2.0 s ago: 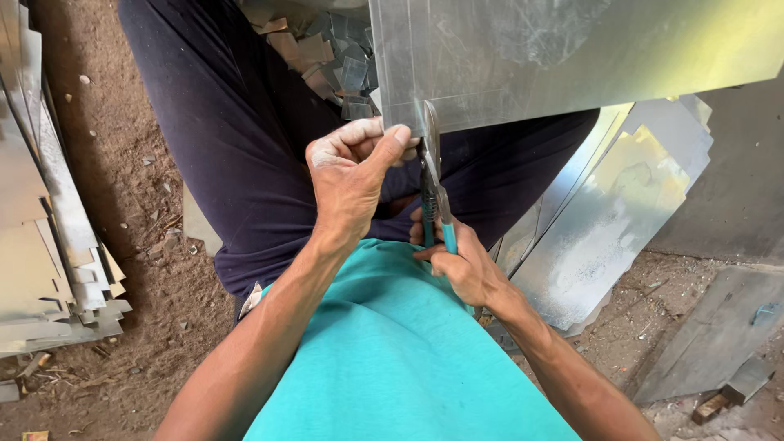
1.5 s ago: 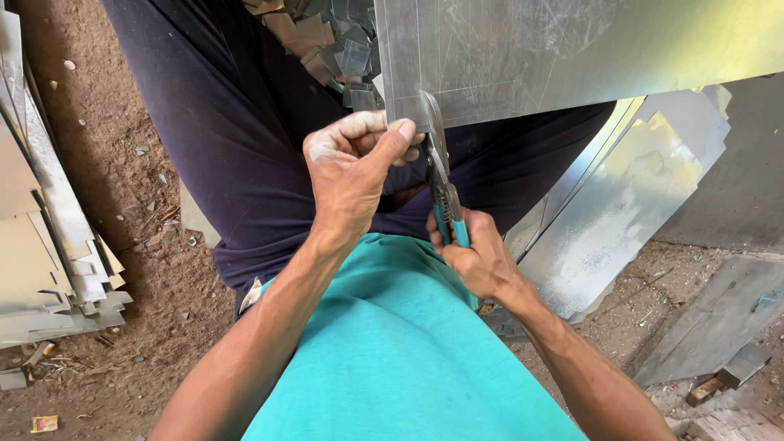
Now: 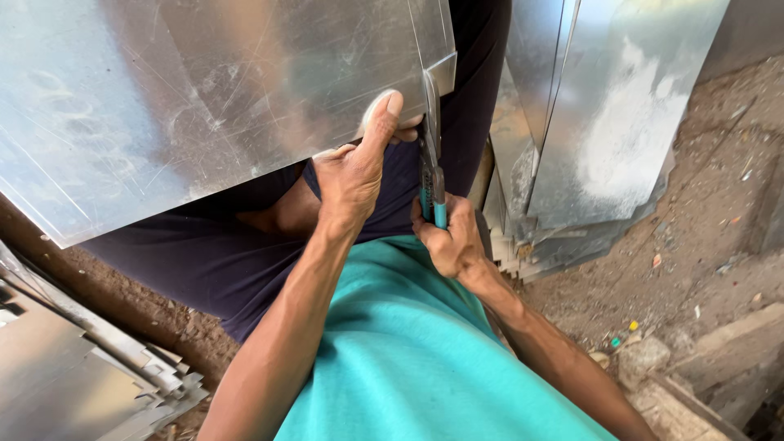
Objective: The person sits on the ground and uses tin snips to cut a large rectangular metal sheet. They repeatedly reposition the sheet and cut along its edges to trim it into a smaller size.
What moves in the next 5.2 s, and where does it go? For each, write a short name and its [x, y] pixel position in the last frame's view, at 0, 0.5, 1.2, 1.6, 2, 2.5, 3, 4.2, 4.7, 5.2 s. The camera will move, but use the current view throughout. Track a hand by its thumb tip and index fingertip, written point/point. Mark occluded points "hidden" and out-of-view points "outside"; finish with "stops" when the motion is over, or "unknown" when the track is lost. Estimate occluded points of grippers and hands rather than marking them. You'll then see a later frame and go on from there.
tin snips with teal handles: [432, 162] [458, 162] [376, 196] [348, 183] [359, 180] [438, 194] [421, 163] [405, 190] [335, 227] [331, 213]
scratched rectangular metal sheet: [214, 86] [176, 90] [360, 47] [341, 55] [359, 48] [185, 100] [195, 100] [200, 93] [275, 91] [254, 115]
left hand: [390, 113]/[393, 105] [403, 105]/[395, 98] [265, 163]/[266, 150] [259, 170]/[262, 161] [189, 60]/[217, 106] [359, 109]/[368, 107] [379, 112]/[381, 103] [198, 165]/[223, 159] [212, 236]/[222, 223] [196, 243]/[203, 236]
right hand: [425, 225]/[423, 223] [453, 223]/[449, 218] [404, 273]/[384, 249] [386, 265]/[362, 236] [388, 247]/[388, 247] [440, 265]/[417, 231] [426, 247]/[409, 225] [428, 255]/[417, 252] [376, 288]/[341, 252] [375, 270]/[373, 270]

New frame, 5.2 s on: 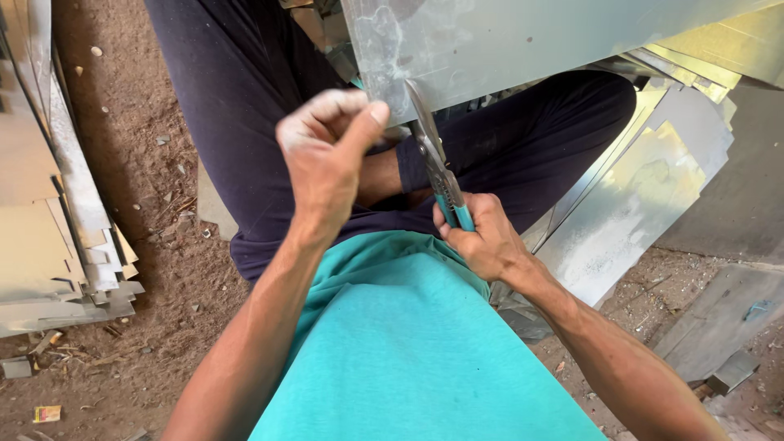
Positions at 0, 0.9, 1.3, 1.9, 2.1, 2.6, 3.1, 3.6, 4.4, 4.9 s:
tin snips with teal handles: [439, 165] [523, 168] [516, 165] [519, 166] [485, 181] [449, 169] [443, 149] [487, 198] [517, 183] [504, 184]
scratched rectangular metal sheet: [527, 37] [414, 7] [408, 6] outside outside [553, 39] [551, 34] [481, 43] [423, 28] outside
left hand: [373, 107]/[375, 107] [527, 103]/[525, 102] [522, 101]/[520, 101] [491, 113]/[481, 96] outside [403, 83]/[402, 74] [404, 96]/[405, 91] [427, 43]/[418, 102] [535, 127]/[532, 116] [508, 99]/[501, 97]
right hand: [448, 233]/[441, 233] [495, 234]/[481, 194] [486, 227]/[478, 219] [505, 226]/[500, 221] [487, 236]/[482, 234] [447, 243]/[428, 207] [447, 227]/[432, 211] [500, 260]/[480, 235] [489, 247]/[479, 227] [507, 243]/[507, 241]

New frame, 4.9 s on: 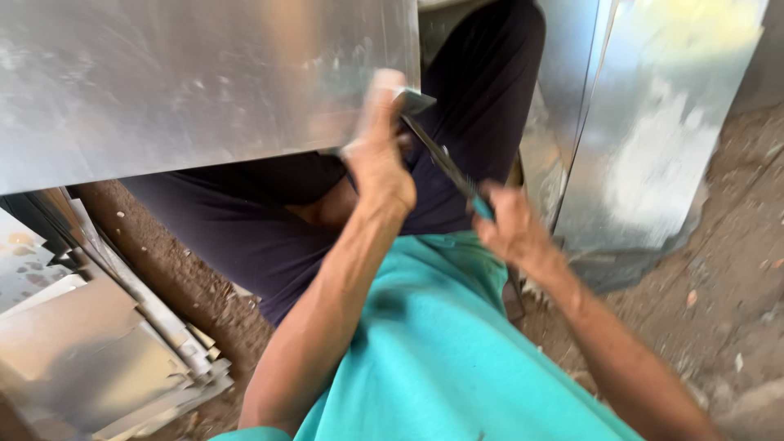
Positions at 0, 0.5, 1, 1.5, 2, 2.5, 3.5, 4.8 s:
tin snips with teal handles: [451, 169] [458, 194] [474, 195] [446, 203] [367, 201] [360, 198] [484, 173] [462, 184]
scratched rectangular metal sheet: [202, 80] outside hidden hidden hidden hidden hidden hidden
dull grey rectangular metal sheet: hidden outside outside outside outside [389, 10] [288, 70] [280, 72]
left hand: [385, 106]/[386, 103] [313, 154]/[277, 127] outside [280, 180]/[290, 184] [271, 181]/[277, 172] [263, 190]/[268, 181] [462, 111]/[462, 110] [192, 151]/[209, 149]
right hand: [480, 224]/[482, 220] [462, 243]/[457, 241] [475, 251]/[467, 247] [459, 254]/[453, 250] [399, 273]/[370, 248] [399, 266]/[385, 255] [476, 250]/[456, 214] [474, 255]/[467, 256]

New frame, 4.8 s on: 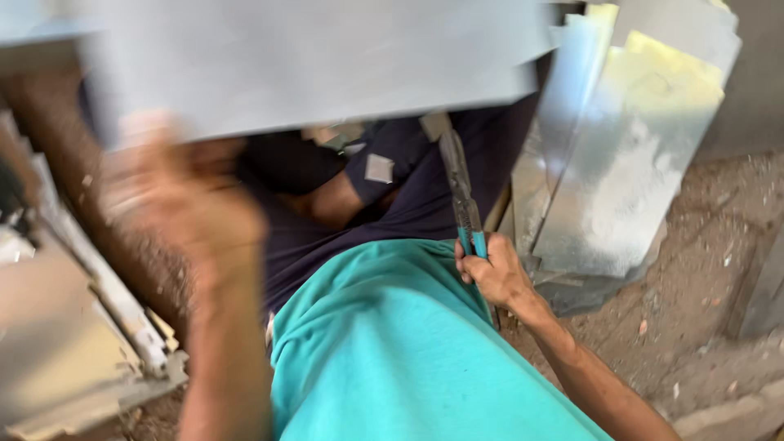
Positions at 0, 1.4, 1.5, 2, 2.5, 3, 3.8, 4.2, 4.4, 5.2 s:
tin snips with teal handles: [462, 196] [413, 191] [424, 181] [486, 164] [483, 162] [504, 191] [387, 211] [345, 204] [350, 204] [487, 190]
dull grey rectangular metal sheet: [318, 59] [446, 56] [447, 54] [308, 60] [304, 65] [264, 60] [394, 40] [383, 56] [382, 68] [272, 89]
left hand: [218, 121]/[235, 123] [313, 41]/[320, 94] [301, 25]/[317, 83] [473, 102]/[470, 100] [472, 105]/[467, 103] [485, 102]/[471, 96] [260, 155]/[264, 145] [256, 175]/[260, 166] [258, 174]/[262, 164] [418, 130]/[418, 142]
right hand: [466, 266]/[459, 266] [432, 257]/[430, 256] [454, 256]/[444, 248] [469, 238]/[453, 202] [464, 231]/[455, 226] [492, 234]/[491, 230] [410, 283]/[383, 256] [374, 280]/[345, 249] [378, 275]/[357, 253] [479, 264]/[464, 232]

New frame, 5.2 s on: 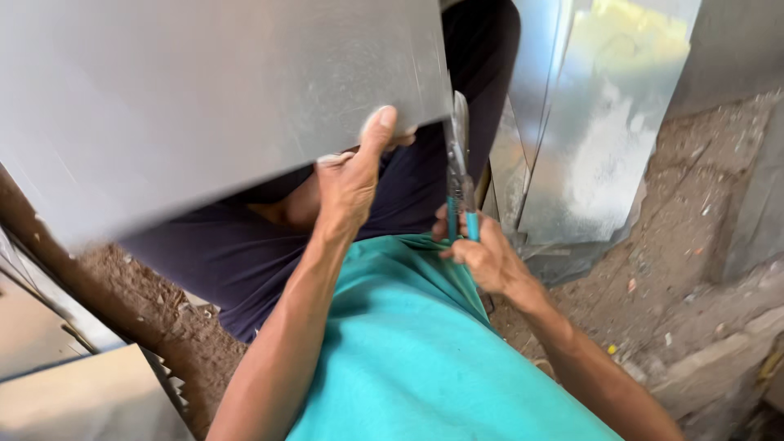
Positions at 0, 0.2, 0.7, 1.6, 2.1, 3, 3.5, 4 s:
tin snips with teal handles: [461, 174] [443, 169] [448, 160] [429, 172] [374, 205] [389, 173] [466, 150] [454, 140]
dull grey rectangular metal sheet: [214, 92] [238, 98] [241, 101] [186, 98] [370, 50] [382, 56] [243, 76] [244, 84]
left hand: [380, 120]/[383, 132] [414, 110]/[416, 104] [413, 116]/[412, 110] [25, 203]/[89, 167] [268, 171]/[275, 166] [251, 73]/[273, 108] [428, 77]/[428, 81] [427, 82]/[423, 80]
right hand: [459, 250]/[441, 219] [445, 248]/[425, 215] [456, 233]/[441, 216] [452, 227]/[450, 224] [405, 273]/[377, 245] [436, 247]/[425, 237] [453, 227]/[433, 190] [451, 215]/[438, 196]

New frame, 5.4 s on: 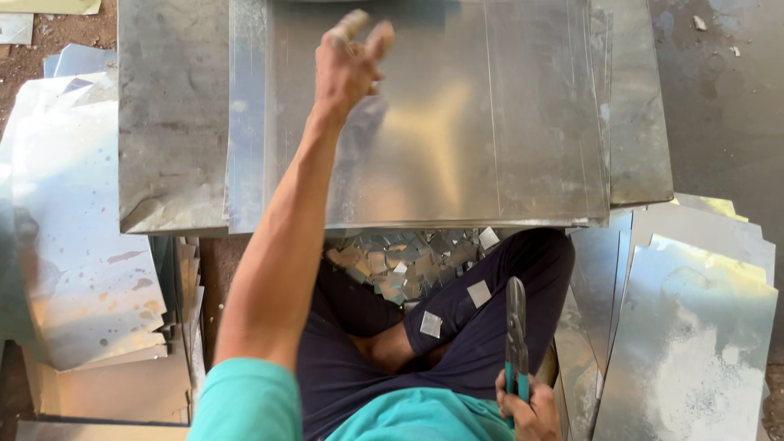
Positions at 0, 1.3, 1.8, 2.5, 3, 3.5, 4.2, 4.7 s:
tin snips with teal handles: [516, 343] [392, 312] [398, 307] [485, 332] [534, 342] [496, 321] [492, 313] [475, 323]
shiny rectangular metal sheet with scribed lines: [429, 110] [445, 192] [438, 199] [348, 203] [365, 206] [378, 229] [361, 214] [333, 217]
left hand: [384, 29]/[357, 17] [339, 275]/[344, 270] [340, 258]/[336, 262] [408, 248]/[410, 253] [445, 265]/[446, 275] [480, 267]/[482, 264] [457, 241]/[454, 243] [278, 252]/[287, 255]
right hand: [506, 392]/[498, 384] [399, 378]/[384, 344] [407, 366]/[406, 370] [488, 390]/[463, 366] [507, 404]/[494, 366] [485, 379]/[475, 341] [520, 357]/[521, 365] [489, 374]/[488, 371]

